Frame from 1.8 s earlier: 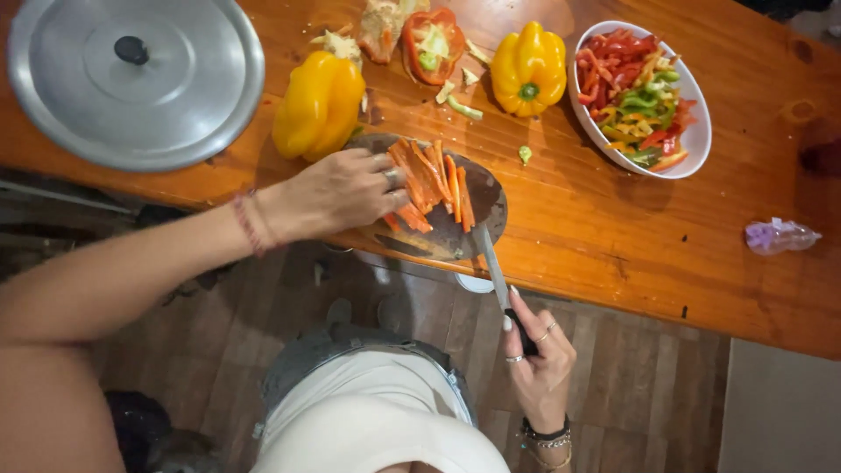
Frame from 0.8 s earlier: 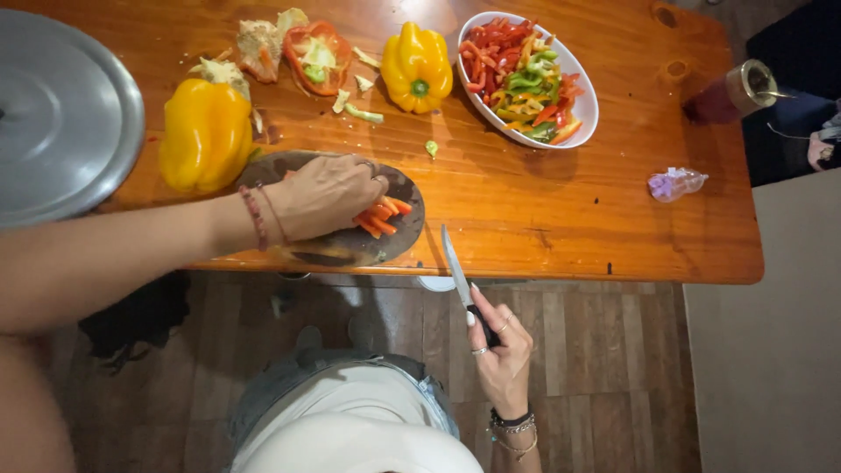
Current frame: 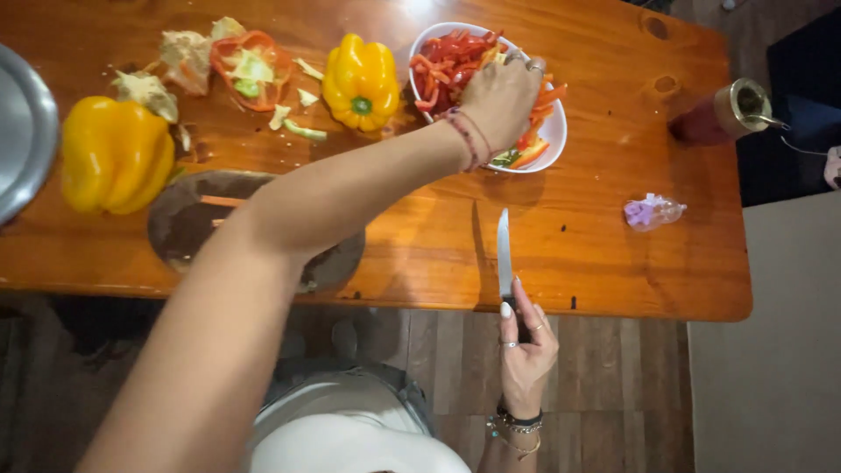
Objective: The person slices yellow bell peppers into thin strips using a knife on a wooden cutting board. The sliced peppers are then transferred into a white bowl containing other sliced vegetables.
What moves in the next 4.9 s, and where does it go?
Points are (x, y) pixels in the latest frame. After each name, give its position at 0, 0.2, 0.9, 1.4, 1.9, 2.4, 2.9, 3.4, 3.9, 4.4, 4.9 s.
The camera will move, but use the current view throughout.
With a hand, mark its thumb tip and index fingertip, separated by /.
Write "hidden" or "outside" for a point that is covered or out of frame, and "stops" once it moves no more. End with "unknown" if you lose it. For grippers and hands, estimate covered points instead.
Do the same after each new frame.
black-handled knife: (506, 279) (523, 279) (521, 142) (475, 204) (534, 297) (440, 273) (292, 244) (302, 236) (286, 230) (282, 222) (290, 244)
bunch of red pepper strips: (537, 110) (508, 119) stops
pair of red pepper strips: (221, 209) (221, 209) (221, 209) (246, 197) (486, 81) hidden hidden hidden hidden hidden hidden
yellow bell pepper: (116, 155) (116, 155) (116, 155) (116, 155) (116, 155) (117, 146) (119, 136) (254, 203) stops
left hand: (527, 103)/(529, 76) (530, 68)/(536, 37) (339, 103)/(328, 76) (237, 204)/(247, 194) (489, 109)/(487, 86) unknown
right hand: (506, 311)/(518, 283) (523, 306)/(535, 282) (526, 175)/(527, 146) (478, 237)/(486, 209) (529, 327)/(546, 305) (446, 301)/(452, 271) (312, 274)/(304, 243) (323, 275)/(316, 241) (304, 265)/(293, 242) (300, 256)/(295, 241) (304, 270)/(303, 260)

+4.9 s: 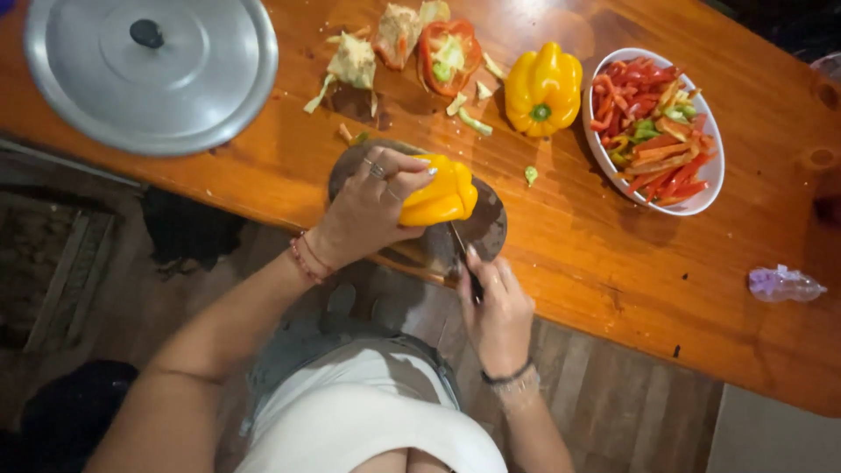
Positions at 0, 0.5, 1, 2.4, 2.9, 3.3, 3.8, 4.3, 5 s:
black-handled knife: (456, 239) (514, 165) (481, 147) (476, 199) (457, 207) (456, 219) (487, 221) (471, 207) (448, 193)
yellow bell pepper: (432, 191) (411, 203) (405, 167) (407, 160) (389, 168) (391, 176) (422, 168) (418, 176) (425, 179)
yellow pepper end slice: hidden hidden (463, 174) (487, 67) stops
left hand: (424, 219)/(429, 176) (412, 225)/(418, 175) (406, 169)/(413, 133) (408, 164)/(402, 126) (383, 231)/(393, 136) (362, 169)/(421, 171) (426, 204)/(405, 149) (424, 206)/(408, 140) (435, 209)/(405, 155)
right hand: (463, 267)/(466, 257) (521, 201)/(529, 193) (458, 200)/(478, 179) (490, 237)/(493, 210) (476, 248)/(474, 218) (473, 255)/(472, 225) (498, 269)/(504, 233) (482, 254)/(484, 229) (461, 236)/(449, 206)

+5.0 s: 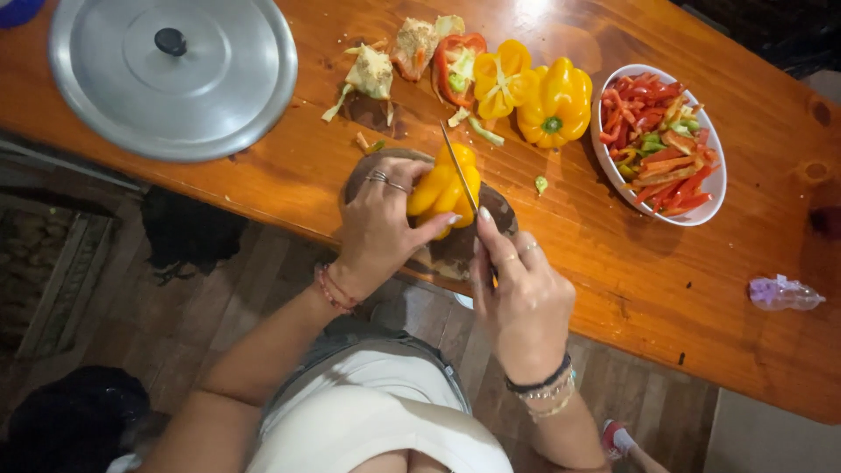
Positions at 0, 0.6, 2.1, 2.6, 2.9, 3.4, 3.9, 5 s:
black-handled knife: (472, 201) (466, 207) (507, 242) (520, 252) (464, 248) (463, 243) (449, 201) (446, 208)
yellow bell pepper: (443, 187) (446, 189) (391, 165) (370, 170) (389, 166) (422, 192) (423, 191) (420, 197)
yellow pepper half: hidden hidden (488, 189) (506, 174) stops
left hand: (454, 217)/(427, 164) (453, 214)/(430, 166) (393, 179)/(372, 124) (392, 222)/(361, 140) (372, 229)/(381, 182) (404, 224)/(429, 207) (408, 219)/(421, 213) (409, 219)/(401, 221)
right hand: (483, 243)/(473, 214) (476, 227)/(470, 203) (523, 283)/(528, 258) (529, 292)/(536, 268) (482, 286)/(488, 260) (474, 279)/(476, 248) (465, 243)/(456, 209) (457, 253)/(450, 215)

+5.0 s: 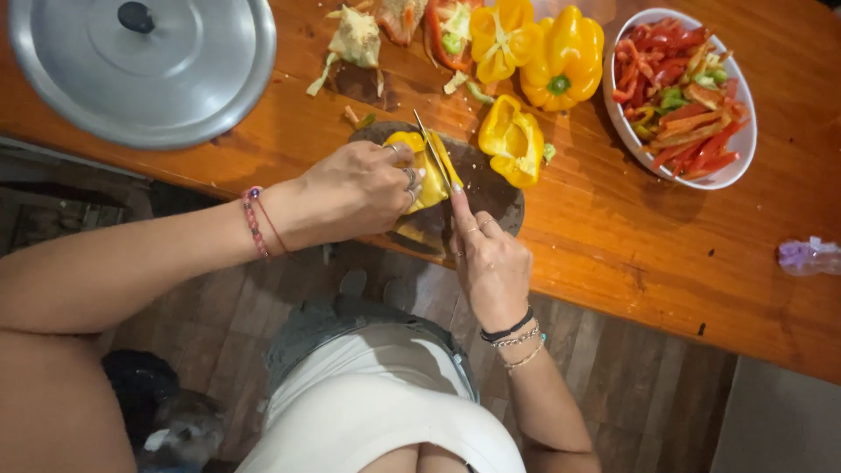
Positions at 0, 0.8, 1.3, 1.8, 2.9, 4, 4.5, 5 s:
black-handled knife: (447, 181) (442, 192) (464, 226) (438, 190) (432, 192) (419, 184) (444, 249) (418, 201)
yellow bell pepper: (419, 171) (412, 171) (407, 172) (409, 169) (404, 174) (396, 174) stops
left hand: (409, 195)/(401, 197) (403, 200)/(397, 200) (399, 198)/(403, 192) (405, 205)/(399, 202) (397, 213)/(400, 201) (390, 216)/(399, 198) (387, 197)/(393, 197) (389, 213)/(395, 197)
right hand: (462, 228)/(452, 189) (460, 233)/(445, 195) (479, 273)/(471, 238) (456, 235)/(442, 197) (448, 238)/(437, 199) (434, 227)/(424, 192) (465, 297)/(456, 261) (436, 248)/(423, 213)

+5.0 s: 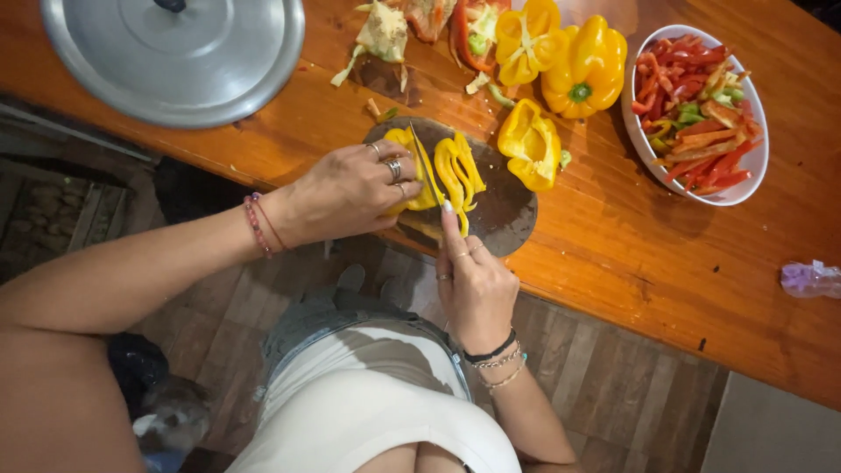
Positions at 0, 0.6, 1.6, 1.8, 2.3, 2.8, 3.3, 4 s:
black-handled knife: (438, 196) (439, 228) (416, 179) (416, 179) (441, 217) (411, 182) (441, 234) (545, 272)
yellow bell pepper: (410, 169) (403, 171) (399, 166) (398, 165) (400, 170) (394, 171) (391, 166) (391, 185)
left hand: (406, 207)/(414, 192) (412, 209)/(409, 187) (409, 203)/(399, 185) (410, 203)/(401, 186) (396, 209)/(402, 182) (400, 212)/(401, 188) (388, 207)/(395, 181) (442, 177)/(480, 179)
right hand: (451, 244)/(443, 208) (460, 278)/(446, 242) (433, 225)/(419, 186) (433, 229)/(422, 193) (459, 267)/(451, 227) (428, 224)/(414, 189) (464, 281)/(455, 249) (539, 313)/(558, 285)

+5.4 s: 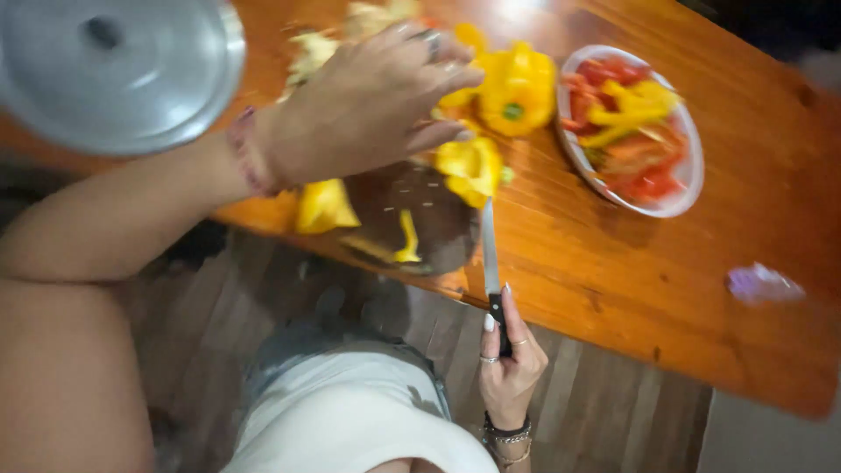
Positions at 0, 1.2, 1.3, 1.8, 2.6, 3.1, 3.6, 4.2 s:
black-handled knife: (493, 279) (594, 316) (598, 314) (497, 267) (380, 232) (377, 241) (363, 225) (387, 276)
yellow bell pepper: (325, 208) (325, 208) (325, 208) (325, 208) (354, 199) (353, 202) (352, 202) (338, 202)
left hand: (464, 138)/(472, 86) (660, 153)/(644, 159) (673, 129)/(658, 130) (428, 150)/(421, 137) (317, 215)/(354, 206) (324, 196)/(338, 202) (337, 210)/(342, 213) (316, 218)/(326, 216)
right hand: (491, 321)/(507, 292) (574, 351)/(601, 334) (578, 349)/(604, 333) (494, 315)/(511, 283) (395, 279)/(391, 239) (395, 290)/(388, 251) (376, 272)/(361, 229) (409, 331)/(391, 291)

